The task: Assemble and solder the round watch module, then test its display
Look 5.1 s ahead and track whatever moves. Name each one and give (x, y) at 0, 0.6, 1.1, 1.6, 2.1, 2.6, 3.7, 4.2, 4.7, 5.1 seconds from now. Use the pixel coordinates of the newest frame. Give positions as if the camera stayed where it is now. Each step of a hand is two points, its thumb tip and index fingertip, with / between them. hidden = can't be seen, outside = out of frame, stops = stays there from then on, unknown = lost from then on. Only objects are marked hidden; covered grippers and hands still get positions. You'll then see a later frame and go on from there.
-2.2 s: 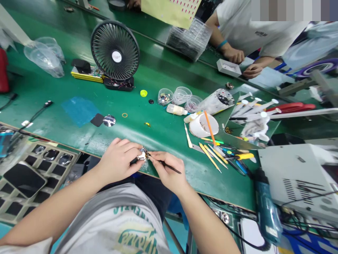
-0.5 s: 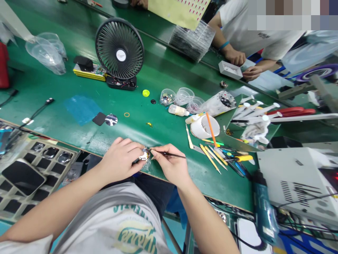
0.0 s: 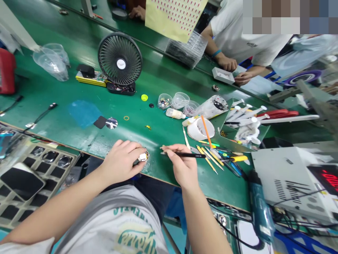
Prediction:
black tweezers: (186, 155) hidden hidden (153, 159) (148, 173) (189, 158) (193, 156) stops
soldering iron: hidden hidden hidden hidden hidden outside outside outside (198, 191) (191, 182)
left hand: (144, 159)/(145, 151) (141, 160)/(142, 143) (138, 160)/(143, 138) (141, 159)/(143, 138) (142, 160)/(144, 154) (139, 169)/(142, 160) unknown
right hand: (166, 149)/(165, 149) (143, 157)/(145, 157) (143, 160)/(143, 158) (149, 157)/(145, 155) (148, 170)/(144, 161) (200, 166)/(203, 162) outside outside (182, 191)/(187, 178) (168, 172)/(174, 169)

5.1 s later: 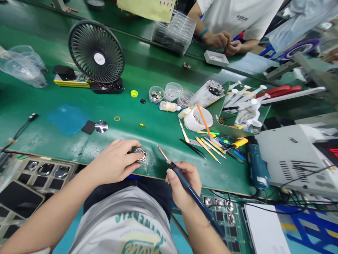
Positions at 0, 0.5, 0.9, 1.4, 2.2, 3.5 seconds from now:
soldering iron: (189, 187) (191, 191) (187, 182) (182, 180) (182, 185) (183, 184)
left hand: (138, 162)/(142, 156) (139, 161)/(145, 151) (139, 158)/(145, 152) (138, 157)/(144, 152) (137, 157)/(144, 153) (141, 160)/(139, 150)
right hand: (168, 171)/(174, 166) (170, 171)/(173, 168) (160, 163)/(165, 166) (157, 164)/(162, 166) stops

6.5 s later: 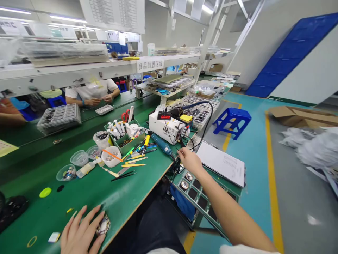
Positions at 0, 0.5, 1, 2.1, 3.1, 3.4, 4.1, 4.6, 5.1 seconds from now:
round watch module: (103, 226) (103, 221) (103, 221) (105, 215) (104, 216) (104, 216) (104, 215) (106, 223) (109, 222)
thin black power cable: (191, 148) (161, 159) (141, 196) (123, 189) (117, 197) (116, 197) (117, 197) (123, 200) (127, 199)
left hand: (96, 230)/(102, 214) (160, 216)/(153, 191) (132, 219)/(139, 217) (107, 219)/(103, 211) (106, 217)/(102, 210) (105, 217)/(102, 209) (105, 218)/(102, 210) (108, 224)/(105, 214) (107, 226)/(106, 213)
right hand: (178, 152)/(181, 153) (159, 136)/(160, 140) (126, 212)/(120, 216) (111, 202)/(108, 200) (108, 209)/(100, 211) (107, 210)/(100, 211) (107, 210)/(100, 211) (106, 215)/(104, 217) (108, 215)/(106, 216)

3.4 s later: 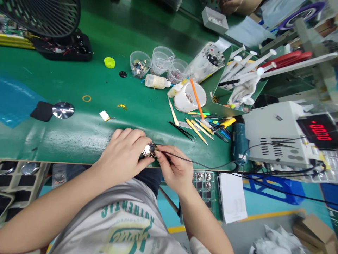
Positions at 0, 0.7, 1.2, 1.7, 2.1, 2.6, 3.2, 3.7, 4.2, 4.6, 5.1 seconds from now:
round watch module: (148, 150) (149, 149) (143, 153) (141, 150) (142, 150) (143, 150) (146, 149) (153, 149) (143, 149) stops
thin black power cable: (180, 157) (180, 157) (176, 161) (174, 160) (176, 160) (179, 161) (185, 162) (189, 161) (179, 162) stops
left hand: (150, 154)/(150, 143) (150, 154)/(150, 143) (146, 157)/(146, 145) (139, 153)/(142, 142) (142, 153)/(143, 143) (143, 153)/(144, 143) (148, 153)/(150, 143) (152, 152)/(156, 144) (141, 152)/(143, 140) stops
right hand: (158, 152)/(153, 148) (157, 153)/(153, 148) (155, 156)/(150, 152) (154, 155)/(149, 152) (154, 155)/(150, 152) (157, 156)/(152, 151) (163, 156)/(154, 154) (165, 152)/(157, 150) (156, 156)/(151, 152) stops

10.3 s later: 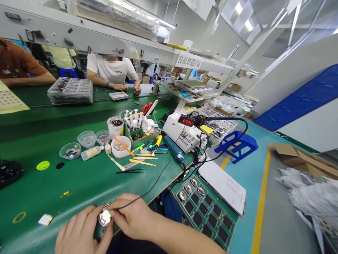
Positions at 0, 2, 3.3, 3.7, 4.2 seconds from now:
round watch module: (105, 217) (101, 210) (116, 204) (115, 205) (112, 213)
round glossy watch display: hidden (19, 240) (89, 223) (89, 228) (84, 230)
left hand: (101, 221)/(101, 209) (22, 240)/(18, 235) (97, 219)/(95, 205) (88, 217)/(95, 207) (86, 228)/(89, 209)
right hand: (110, 213)/(105, 212) (117, 243)/(103, 240) (112, 211)/(112, 197) (107, 214)/(110, 200) (97, 227)/(109, 211)

